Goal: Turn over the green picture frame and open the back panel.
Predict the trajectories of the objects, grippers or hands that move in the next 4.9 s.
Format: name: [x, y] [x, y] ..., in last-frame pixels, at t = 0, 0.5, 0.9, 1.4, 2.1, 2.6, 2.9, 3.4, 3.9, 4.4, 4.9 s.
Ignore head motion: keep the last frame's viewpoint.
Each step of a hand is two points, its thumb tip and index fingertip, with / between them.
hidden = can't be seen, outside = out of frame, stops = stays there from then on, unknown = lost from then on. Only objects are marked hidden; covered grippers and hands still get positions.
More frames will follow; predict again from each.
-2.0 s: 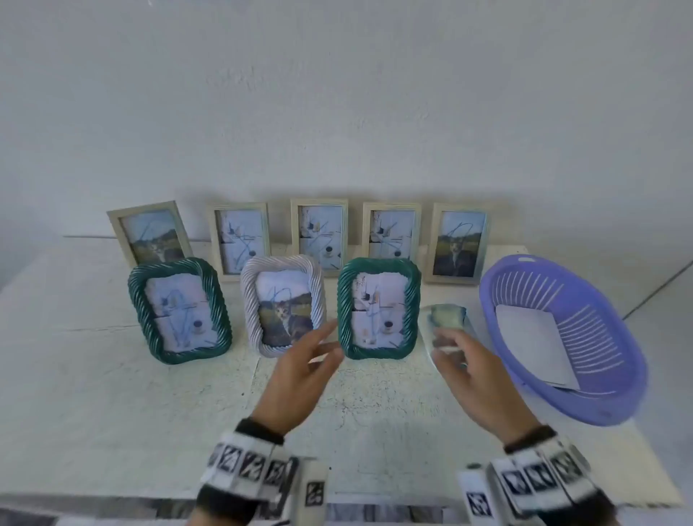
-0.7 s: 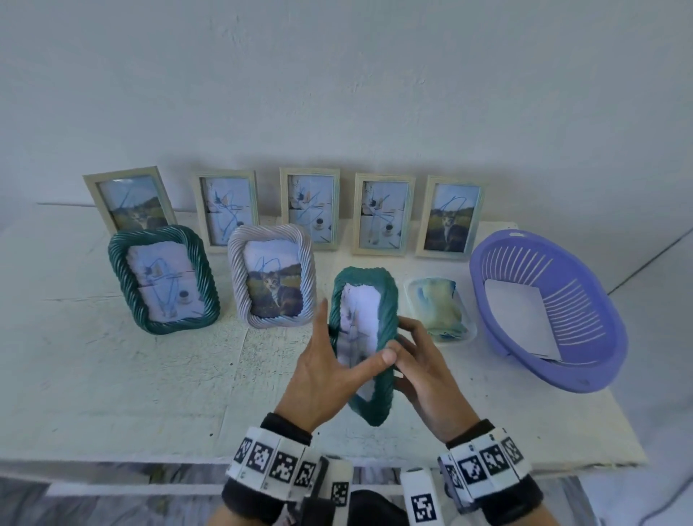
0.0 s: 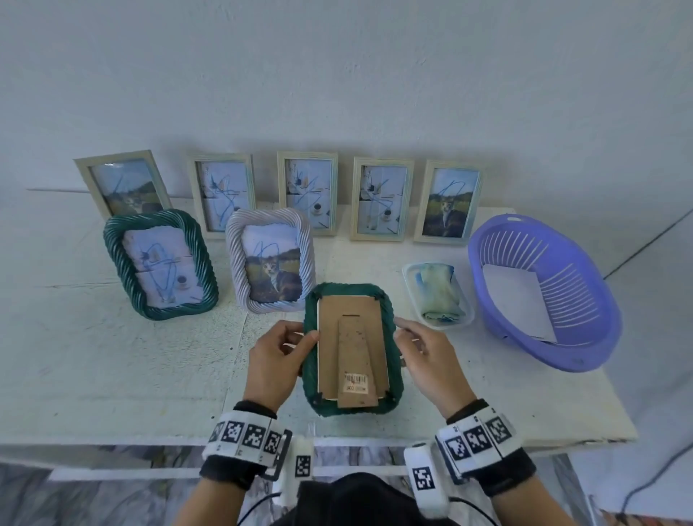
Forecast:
green rope-textured picture frame: [352, 348] [359, 371] stops
brown cardboard back panel: [352, 349] [359, 371] [359, 371] [359, 371] [359, 371] [358, 370] [357, 371] [358, 371] [357, 371] [355, 370] [374, 356]
left hand: [315, 333]/[309, 331] [318, 356]/[313, 353] [318, 356]/[314, 352] [318, 354]/[314, 351] [330, 320]/[311, 322] [337, 344]/[311, 323] [357, 390]/[318, 330] [356, 388]/[318, 327] [339, 407]/[319, 339] [321, 405]/[325, 354] [321, 405]/[325, 355]
right hand: [398, 331]/[391, 317] [392, 344]/[392, 331] [393, 354]/[382, 329] [394, 353]/[386, 325] [379, 359]/[379, 333] [386, 362]/[379, 334] [411, 407]/[384, 410] [413, 402]/[397, 407] [394, 391]/[369, 381] [338, 389]/[365, 374] [376, 359]/[375, 349]

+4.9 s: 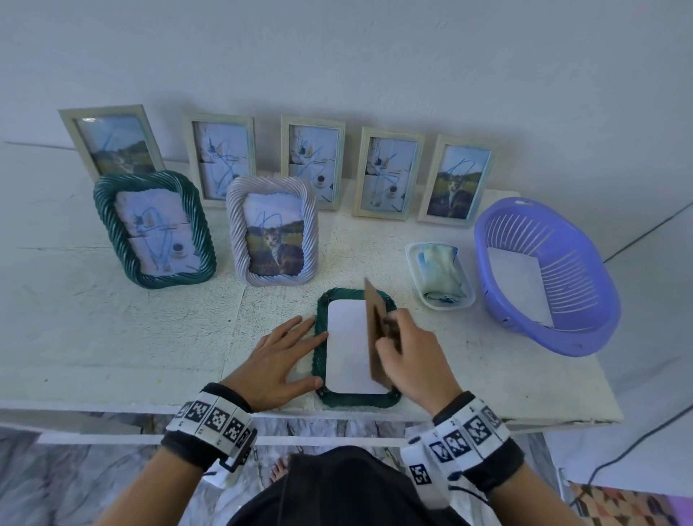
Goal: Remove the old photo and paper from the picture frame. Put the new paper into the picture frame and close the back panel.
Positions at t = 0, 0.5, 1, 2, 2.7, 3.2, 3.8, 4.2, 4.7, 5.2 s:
brown cardboard back panel: [376, 333] [447, 360] [432, 337] [438, 351] stops
printed still-life photo: [351, 347] [351, 347] [351, 347] [361, 326] [471, 344] [531, 385] [522, 349] [521, 355] stops
left hand: [322, 379]/[327, 330] [323, 380]/[327, 331] [324, 379]/[327, 330] [324, 379]/[327, 329] [332, 352]/[331, 314] [496, 326]/[512, 300] [520, 319]/[512, 306] stops
right hand: [380, 336]/[379, 326] [457, 367]/[447, 349] [423, 348]/[427, 331] [370, 356]/[360, 333] [514, 372]/[495, 351] [554, 448]/[545, 416] [554, 377]/[530, 353] [665, 316]/[654, 307] [514, 278]/[517, 256] [514, 256]/[511, 230]

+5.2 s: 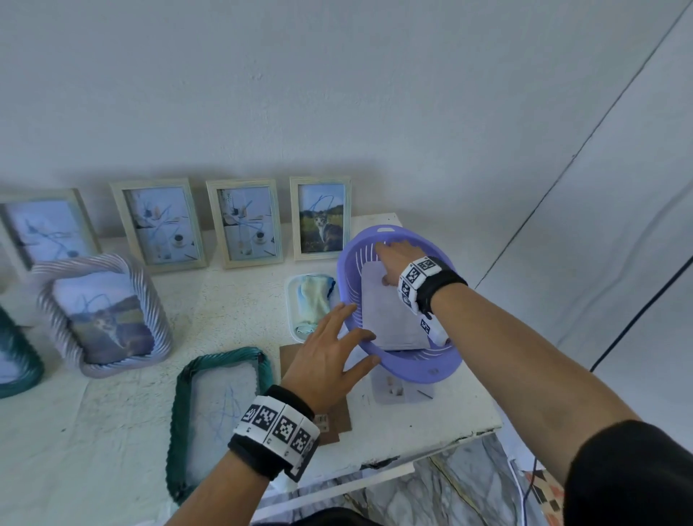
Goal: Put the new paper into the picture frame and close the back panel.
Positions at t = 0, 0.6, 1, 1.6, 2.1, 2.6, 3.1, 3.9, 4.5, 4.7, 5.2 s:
brown cardboard back panel: [325, 410] [325, 410] [325, 410] [325, 410] [325, 410] [308, 386] [310, 390] [224, 415] [226, 420] stops
white-backed photo paper: [390, 308] [306, 300] [226, 375] [221, 413] [223, 419] [224, 420] [224, 420] hidden hidden hidden hidden
left hand: [376, 357]/[371, 338] [264, 301]/[270, 284] [191, 386]/[191, 377] [189, 424]/[181, 417] [190, 425]/[187, 398] [180, 424]/[179, 398] [181, 426]/[178, 400] [178, 427]/[184, 407] [201, 444]/[206, 405] [209, 456]/[218, 414] [213, 457]/[218, 416]
right hand: [387, 279]/[381, 255] [316, 249]/[305, 232] [252, 381]/[249, 359] [247, 412]/[249, 394] [245, 414]/[255, 399] [280, 388]/[303, 381] [283, 405]/[321, 396] [191, 431]/[239, 400] [254, 431]/[260, 428] [254, 468]/[267, 464] [258, 469]/[263, 464]

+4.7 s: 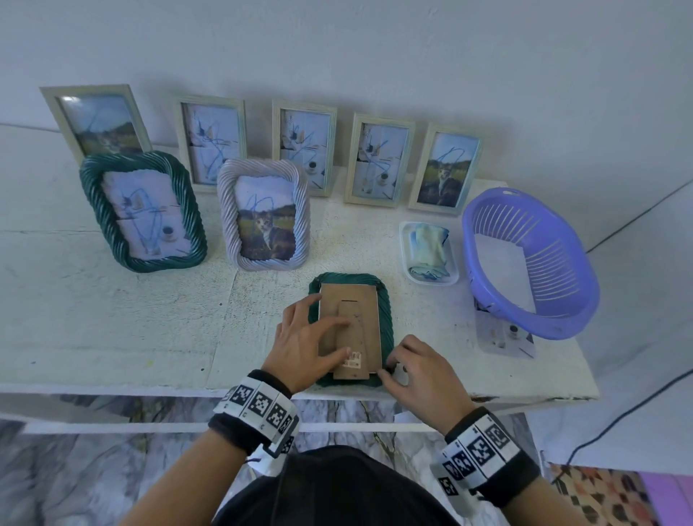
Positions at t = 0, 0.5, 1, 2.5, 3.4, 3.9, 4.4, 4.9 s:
left hand: [349, 350]/[348, 321] [349, 352]/[345, 324] [349, 354]/[346, 324] [308, 376]/[317, 368] [354, 347]/[355, 315] [352, 343]/[355, 317] [326, 307]/[314, 285] [323, 302]/[319, 286]
right hand: [379, 370]/[389, 371] [381, 372]/[384, 371] [381, 375]/[388, 377] [357, 386]/[356, 350] [387, 304]/[378, 287] [391, 304]/[375, 286] [360, 330]/[360, 304] [359, 331]/[359, 303]

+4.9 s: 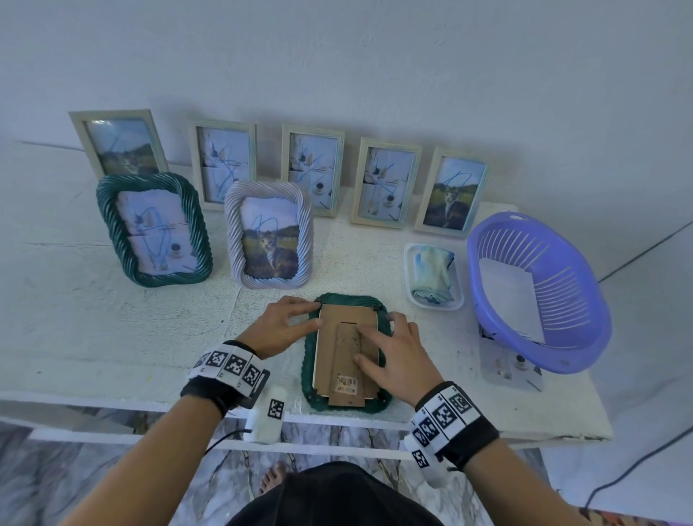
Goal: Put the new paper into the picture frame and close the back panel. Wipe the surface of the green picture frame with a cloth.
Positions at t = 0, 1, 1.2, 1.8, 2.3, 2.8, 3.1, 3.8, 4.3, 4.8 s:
green rope-textured picture frame: [348, 352] [353, 338] [359, 340] [359, 350] stops
brown cardboard back panel: [346, 354] [358, 340] hidden hidden hidden hidden hidden hidden hidden hidden
folded pale green-blue cloth: [432, 274] [432, 274] [432, 274] [432, 274] [424, 255] [387, 284] [366, 310] [362, 313] [361, 322] [364, 331]
left hand: [322, 323]/[320, 307] [335, 295]/[329, 271] [353, 315]/[363, 302] [322, 346]/[327, 323] [321, 347]/[328, 323] [330, 345]/[329, 313] [328, 377]/[333, 300] [327, 380]/[335, 302] [326, 381]/[340, 309] [327, 381]/[340, 310]
right hand: [357, 354]/[358, 325] [363, 316]/[358, 307] [395, 327]/[388, 316] [395, 338]/[401, 340] [422, 264]/[433, 262] [391, 295]/[382, 273] [364, 321]/[361, 301] [369, 322]/[361, 314] [371, 333]/[361, 322] [376, 337]/[361, 325]

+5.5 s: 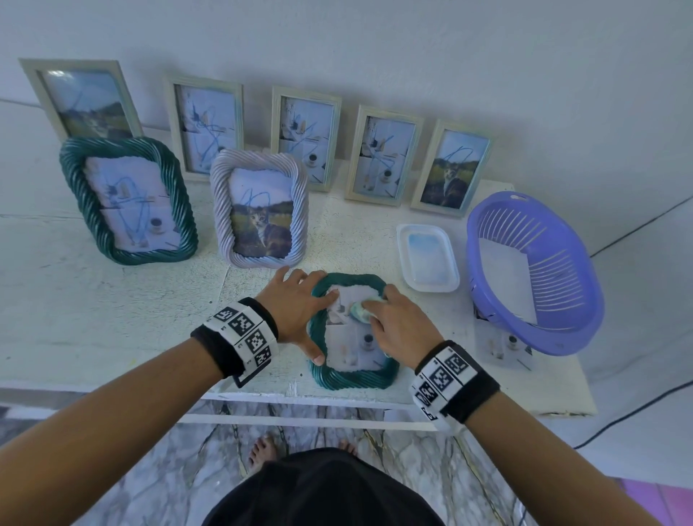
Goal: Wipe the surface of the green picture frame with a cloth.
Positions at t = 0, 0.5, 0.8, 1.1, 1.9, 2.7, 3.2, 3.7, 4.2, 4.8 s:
green rope-textured picture frame: [353, 331] [351, 332] [352, 331] [354, 331] [354, 332] [355, 332] [359, 329] [351, 303] [348, 300] [371, 266]
white-backed photo paper: [351, 331] [346, 327] [349, 326] [348, 331] [354, 332] [355, 330] [358, 327] hidden hidden [370, 267]
folded pale green-blue cloth: [362, 311] [358, 332] [355, 344] [359, 326] [364, 298] [427, 236] [457, 256] stops
left hand: [323, 364]/[334, 291] [322, 364]/[334, 289] [323, 364]/[333, 290] [324, 364]/[335, 291] [324, 364]/[334, 291] [323, 362]/[336, 288] [349, 338]/[332, 286] [361, 274]/[348, 262] [368, 283]/[333, 240] [324, 209]/[349, 223]
right hand: [374, 315]/[364, 306] [362, 332]/[351, 323] [358, 351]/[343, 337] [364, 325]/[350, 317] [371, 300]/[364, 297] [411, 260]/[424, 235] [397, 310]/[392, 308] [360, 307]/[364, 272] [391, 290]/[381, 284] [423, 226]/[391, 231]

